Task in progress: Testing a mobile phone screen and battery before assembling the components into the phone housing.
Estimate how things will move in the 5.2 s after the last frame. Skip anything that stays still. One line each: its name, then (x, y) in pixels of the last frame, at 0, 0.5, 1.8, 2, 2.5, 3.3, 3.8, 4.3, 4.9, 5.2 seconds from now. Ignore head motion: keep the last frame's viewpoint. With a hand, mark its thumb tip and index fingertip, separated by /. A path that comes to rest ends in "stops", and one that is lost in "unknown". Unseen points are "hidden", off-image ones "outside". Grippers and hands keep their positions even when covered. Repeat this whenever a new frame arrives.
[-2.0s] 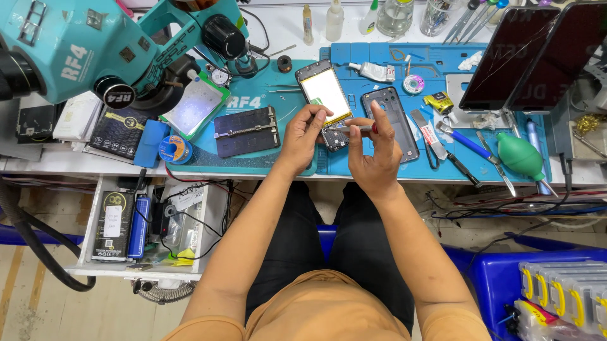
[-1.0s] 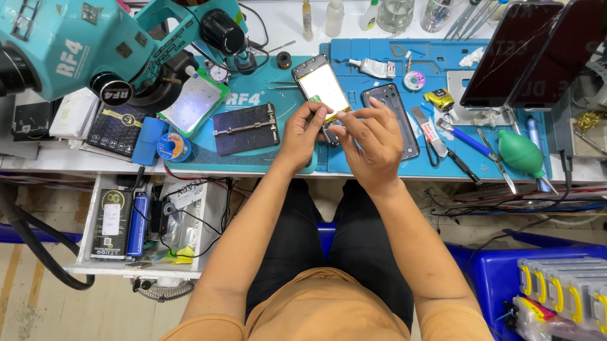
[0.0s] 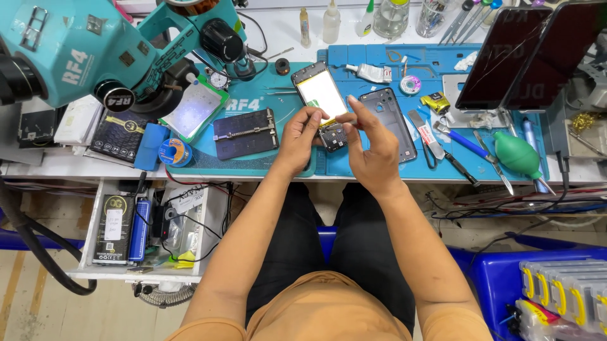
smartphone body with screen and battery: (322, 103) (327, 106) (328, 107) (327, 106) (325, 104) (323, 103) (324, 103) (322, 101) (321, 100) (312, 96)
silver screwdriver with red cap: (349, 121) (361, 115) (370, 127) (371, 130) (387, 133) (381, 126) (381, 126) (384, 131) (385, 126) (402, 118)
left hand: (316, 112)/(326, 116) (316, 112)/(328, 118) (336, 128)/(338, 107) (334, 126)/(336, 106) (332, 126)/(332, 105) (331, 123)/(330, 101) (331, 124)/(327, 100) (326, 122)/(319, 95) (323, 120)/(315, 93) (311, 111)/(302, 88)
right hand: (351, 123)/(351, 100) (370, 115)/(379, 98) (376, 126)/(390, 107) (378, 128)/(392, 109) (389, 130)/(404, 111) (376, 120)/(381, 103) (388, 119)/(398, 98) (361, 136)/(359, 130) (366, 131)/(364, 123) (399, 113)/(400, 92)

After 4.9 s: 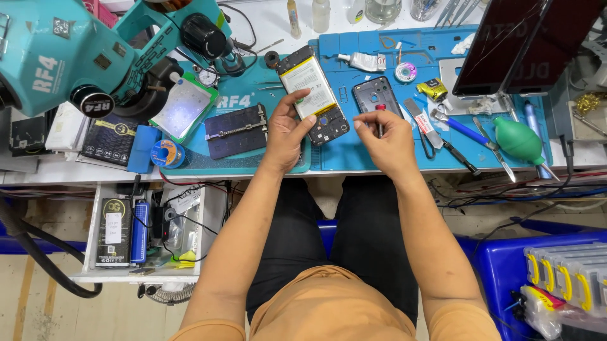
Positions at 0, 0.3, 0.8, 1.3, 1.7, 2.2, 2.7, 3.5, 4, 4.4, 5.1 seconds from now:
silver screwdriver with red cap: (380, 118) (396, 109) (371, 107) (394, 105) (381, 110) (372, 113) (372, 111) (387, 128) (376, 122) stops
left hand: (315, 115)/(306, 88) (303, 106)/(292, 83) (302, 106)/(296, 86) (316, 111)/(315, 94) (327, 114)/(327, 102) (324, 113)/(325, 108) (328, 119)/(327, 116) (326, 120)/(330, 107) (325, 119)/(328, 108) (321, 115)/(322, 102) (318, 114)/(316, 96)
right hand: (360, 124)/(358, 116) (393, 104)/(394, 82) (369, 103)/(381, 79) (397, 100)/(422, 76) (387, 105)/(409, 81) (376, 108)/(397, 83) (371, 106)/(397, 78) (381, 124)/(408, 101) (366, 125)/(374, 98) (375, 116)/(381, 98) (366, 120)/(373, 103)

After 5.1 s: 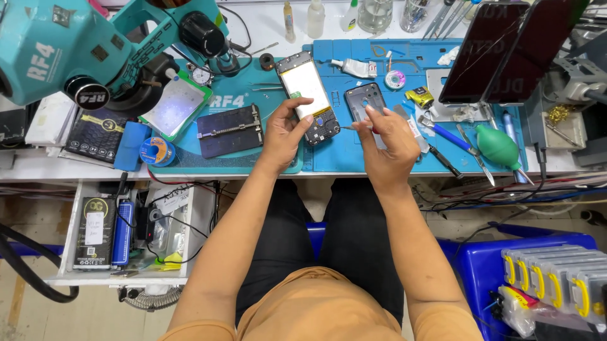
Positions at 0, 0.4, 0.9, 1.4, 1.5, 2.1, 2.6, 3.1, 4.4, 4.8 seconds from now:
smartphone body with screen and battery: (307, 97) (308, 98) (306, 112) (342, 252) (334, 250) (281, 209) (283, 211) (288, 211) (270, 198) (281, 191)
dark blue phone back cover: (370, 117) (370, 117) (370, 117) (370, 117) (370, 117) (370, 117) (372, 124) (298, 194) (289, 214) (298, 203)
silver screwdriver with red cap: (364, 126) (398, 134) (447, 158) stops
left hand: (312, 114)/(311, 97) (309, 115)/(291, 78) (303, 121)/(272, 73) (329, 235)/(345, 189) (298, 217)/(333, 195) (285, 211)/(271, 194) (286, 214)/(240, 181) (265, 218)/(277, 187) (264, 214)/(273, 189) (290, 211)/(289, 185)
right hand: (359, 121)/(367, 104) (389, 133)/(413, 109) (433, 149)/(437, 135) (375, 212)/(359, 207) (368, 222)/(355, 214) (343, 199)/(345, 196) (368, 161)/(371, 162) (335, 222)/(334, 224) (313, 153)/(312, 152) (308, 187)/(305, 189)

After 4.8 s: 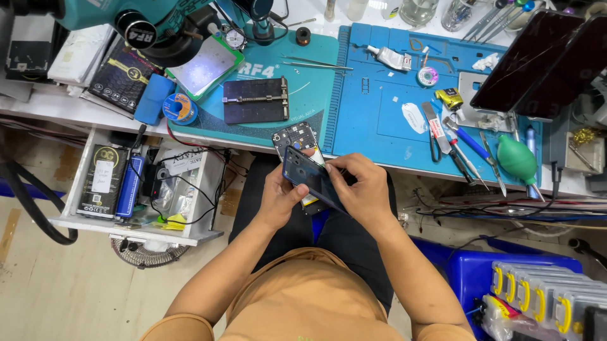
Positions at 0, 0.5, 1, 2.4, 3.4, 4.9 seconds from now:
smartphone body with screen and battery: (302, 165) (309, 167) (312, 167) (371, 145) (371, 152) (370, 202)
dark blue phone back cover: (314, 180) (320, 182) (325, 184) (400, 144) (372, 152) (370, 202)
left hand: (309, 185)/(310, 160) (321, 190)/(319, 162) (327, 194)/(324, 162) (385, 167)/(340, 115) (357, 144)/(363, 138) (350, 156)/(367, 158)
right hand: (330, 164)/(327, 165) (331, 168)/(331, 168) (335, 170)/(334, 170) (427, 164)/(429, 159) (410, 166)/(401, 173) (383, 174)/(371, 178)

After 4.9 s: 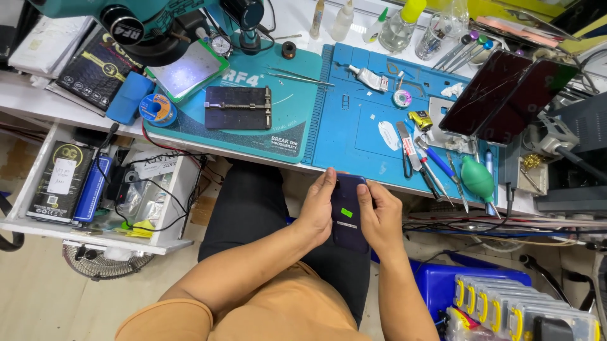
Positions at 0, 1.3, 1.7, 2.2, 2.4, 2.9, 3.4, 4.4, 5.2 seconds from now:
smartphone body with screen and battery: (349, 212) (335, 174) (332, 171) (349, 194) (341, 172) (296, 115) (293, 107) (293, 103) (323, 129)
dark blue phone back cover: (349, 212) (335, 174) (341, 183) (349, 195) (341, 172) (296, 115) (293, 107) (294, 100) (323, 129)
small SIM card tray: (345, 101) (345, 101) (345, 101) (345, 101) (345, 101) (345, 101) (354, 103) (324, 127) hidden
left hand: (332, 167)/(347, 170) (330, 157)/(327, 144) (333, 167)/(334, 156) (334, 196)/(342, 186) (339, 177)/(307, 127) (318, 116)/(303, 105) (298, 100)/(298, 102) (310, 98)/(290, 96) (280, 140)/(323, 107)
right hand: (363, 185)/(351, 188) (341, 210)/(355, 202) (338, 210)/(338, 199) (362, 198)/(367, 191) (363, 190)/(372, 186) (359, 113)/(359, 107) (353, 106)/(358, 99) (327, 126)/(325, 129) (355, 140)/(354, 126)

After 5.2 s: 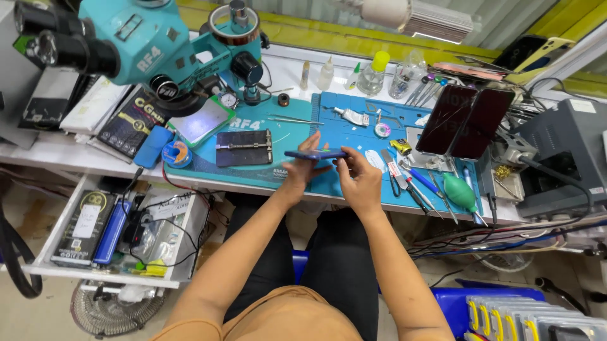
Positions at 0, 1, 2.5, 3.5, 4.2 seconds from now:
smartphone body with screen and battery: (316, 154) (347, 189) (348, 192) (356, 176) (338, 171)
dark blue phone back cover: (316, 154) (351, 189) hidden hidden (338, 171)
left hand: (280, 165)/(314, 138) (344, 174)/(348, 187) (351, 187)/(341, 169) (340, 177)/(324, 151) (276, 184)/(272, 150)
right hand: (343, 161)/(341, 149) (368, 174)/(355, 188) (355, 194)/(365, 210) (364, 177)/(365, 180) (342, 190)/(346, 182)

